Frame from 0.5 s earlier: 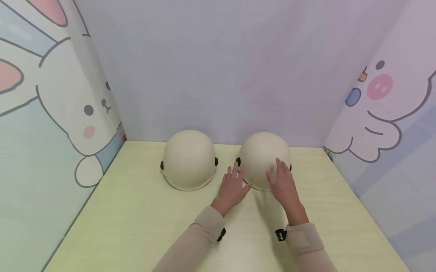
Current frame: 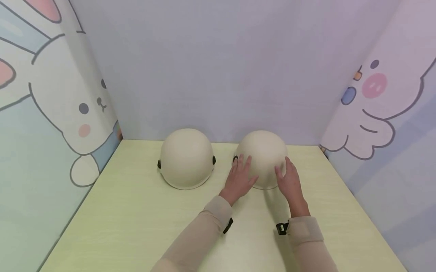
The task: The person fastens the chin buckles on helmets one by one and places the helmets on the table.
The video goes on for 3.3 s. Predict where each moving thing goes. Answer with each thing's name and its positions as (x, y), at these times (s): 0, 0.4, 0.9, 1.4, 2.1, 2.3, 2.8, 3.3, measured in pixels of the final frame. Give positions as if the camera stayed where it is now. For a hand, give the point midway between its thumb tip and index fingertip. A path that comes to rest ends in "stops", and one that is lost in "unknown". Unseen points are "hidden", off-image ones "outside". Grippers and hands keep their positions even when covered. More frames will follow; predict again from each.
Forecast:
left hand: (255, 167) (257, 165) (262, 163) (263, 162) (262, 161) (261, 160) (257, 156) (254, 154)
right hand: (285, 162) (290, 163) (291, 164) (292, 164) (291, 161) (292, 159) (292, 152) (290, 145)

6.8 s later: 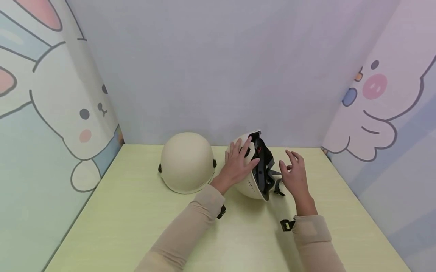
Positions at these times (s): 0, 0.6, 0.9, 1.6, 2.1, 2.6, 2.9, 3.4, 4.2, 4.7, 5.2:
left hand: (255, 148) (244, 148) (238, 149) (226, 152) (225, 158) (224, 163) (225, 167) (225, 165) (231, 157) stops
right hand: (286, 156) (293, 170) (295, 174) (287, 188) (281, 191) (280, 191) (281, 191) (282, 192) (292, 184) (296, 178) (299, 171)

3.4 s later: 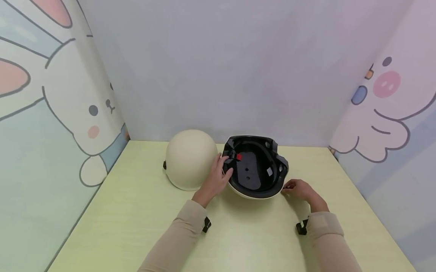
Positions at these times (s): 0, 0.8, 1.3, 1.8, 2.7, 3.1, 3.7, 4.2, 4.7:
left hand: (230, 163) (236, 155) (238, 156) (238, 158) (239, 158) (240, 159) stops
right hand: (287, 191) (298, 184) (302, 178) (305, 171) (305, 162) (300, 158) (287, 156) (278, 157) (267, 159)

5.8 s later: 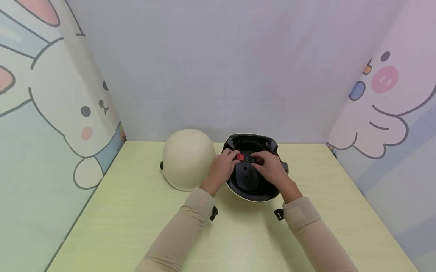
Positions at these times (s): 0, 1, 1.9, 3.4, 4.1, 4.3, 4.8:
left hand: (241, 159) (240, 161) (242, 161) (239, 156) (235, 156) (235, 158) (232, 164)
right hand: (252, 162) (247, 164) (248, 163) (275, 156) (283, 156) (284, 154) (285, 150)

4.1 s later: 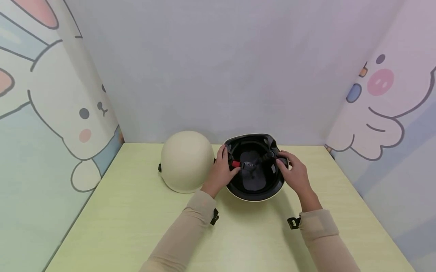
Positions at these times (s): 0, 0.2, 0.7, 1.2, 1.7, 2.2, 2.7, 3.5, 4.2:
left hand: (233, 158) (233, 159) (231, 166) (231, 169) (231, 173) (233, 176) (233, 175) (233, 176) (235, 168)
right hand: (280, 158) (282, 155) (283, 152) (277, 148) (266, 146) (261, 144) (269, 145) (285, 156) (283, 157)

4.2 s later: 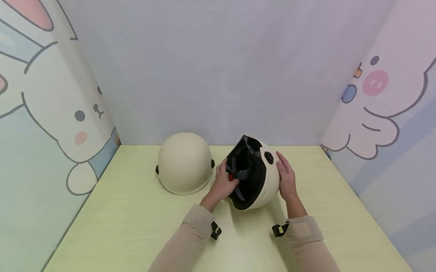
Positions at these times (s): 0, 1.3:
left hand: (232, 169) (268, 158)

